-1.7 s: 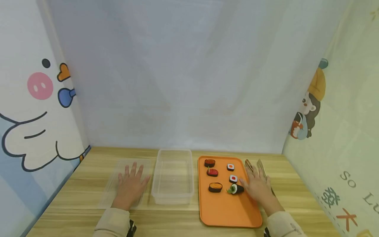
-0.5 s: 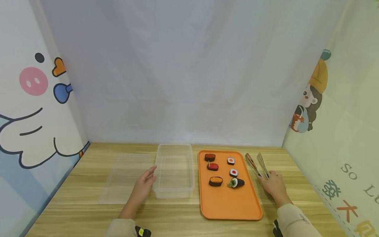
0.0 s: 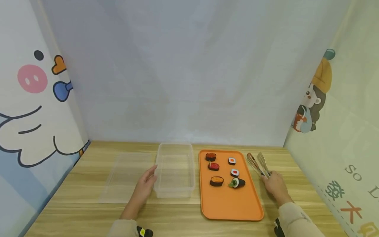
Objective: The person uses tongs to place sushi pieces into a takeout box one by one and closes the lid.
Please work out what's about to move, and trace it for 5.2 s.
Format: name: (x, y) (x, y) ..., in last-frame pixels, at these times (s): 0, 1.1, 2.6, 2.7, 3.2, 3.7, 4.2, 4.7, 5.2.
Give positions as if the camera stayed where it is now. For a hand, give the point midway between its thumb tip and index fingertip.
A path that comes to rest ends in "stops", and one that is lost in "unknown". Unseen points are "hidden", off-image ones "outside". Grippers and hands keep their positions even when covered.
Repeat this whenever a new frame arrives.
metal tongs: (264, 170) (235, 155) (206, 145) (202, 145) (190, 149) (185, 151) (199, 145) (228, 147) (233, 158)
dark orange roe sushi: (211, 157) (211, 157) (187, 145) (183, 146) (172, 151) (168, 152) (170, 157) stops
right hand: (260, 172) (231, 156) (207, 145) (202, 145) (190, 148) (185, 149) (198, 145) (224, 147) (232, 157)

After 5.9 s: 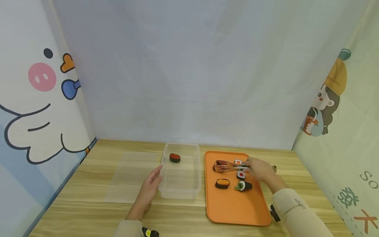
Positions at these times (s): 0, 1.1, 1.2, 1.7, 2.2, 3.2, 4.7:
metal tongs: (239, 167) (219, 154) (214, 154) (197, 158) (200, 156) (237, 166) (241, 174)
red roe sushi with green garnish: (219, 167) (196, 154) (191, 154) (175, 160) (174, 167) stops
light orange roe sushi: (223, 184) (223, 184) (223, 184) (223, 184) (223, 184) (223, 184) (217, 176)
right hand: (237, 164) (219, 152) (214, 152) (197, 156) (199, 154) (234, 163) (239, 171)

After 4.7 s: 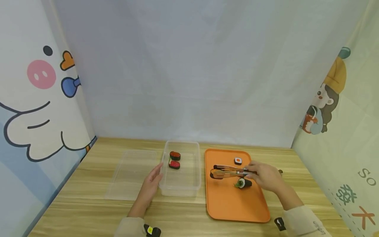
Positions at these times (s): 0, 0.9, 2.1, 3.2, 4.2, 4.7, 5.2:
metal tongs: (240, 172) (205, 161) (222, 156) (260, 162) (251, 158) (231, 150) (213, 150)
light orange roe sushi: (217, 174) (183, 165) (174, 173) stops
maki roll with orange center: (238, 161) hidden hidden (239, 160) (231, 156) (210, 148) (193, 148)
right hand: (239, 169) (205, 160) (219, 154) (255, 162) (247, 157) (229, 149) (212, 149)

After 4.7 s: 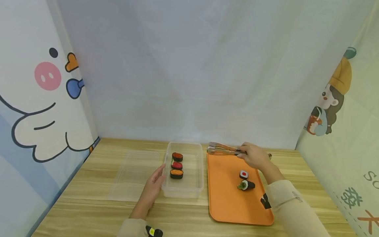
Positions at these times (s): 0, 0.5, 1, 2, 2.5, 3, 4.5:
metal tongs: (234, 151) (216, 151) (215, 149) (249, 156) (266, 171) (268, 175) (227, 154)
maki roll with orange center: (213, 149) (196, 149) (195, 147) (196, 157) stops
maki roll with red center: (244, 174) (244, 174) (244, 174) (244, 174) (244, 174) (245, 173) (205, 152)
right hand: (232, 150) (214, 150) (214, 149) (246, 155) (261, 169) (263, 173) (226, 153)

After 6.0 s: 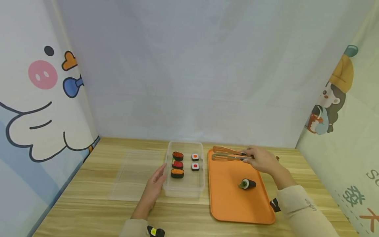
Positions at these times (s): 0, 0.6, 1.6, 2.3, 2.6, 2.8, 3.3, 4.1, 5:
metal tongs: (239, 155) (264, 172) (266, 175) (233, 159) (218, 158) (216, 159) (215, 161) (232, 156) (264, 165)
cone-shaped sushi hand roll: (248, 184) (248, 184) (244, 176) (210, 160) (197, 159) (196, 162) (195, 166) (193, 181) (193, 181)
right hand: (237, 154) (259, 169) (262, 172) (230, 156) (217, 155) (215, 157) (214, 159) (230, 155) (258, 165)

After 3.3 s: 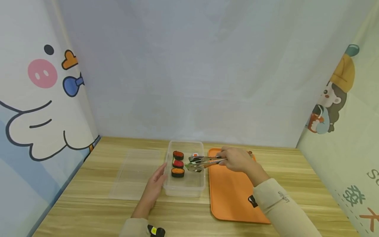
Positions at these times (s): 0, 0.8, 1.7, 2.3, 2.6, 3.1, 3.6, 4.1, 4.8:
metal tongs: (216, 161) (233, 156) (266, 165) (279, 171) (279, 174) (276, 175) (275, 176) (277, 180) (277, 180)
cone-shaped sushi hand roll: (195, 165) (194, 181) stops
right hand: (214, 158) (230, 154) (258, 165) (272, 170) (273, 173) (269, 173) (268, 174) (263, 165) (199, 150)

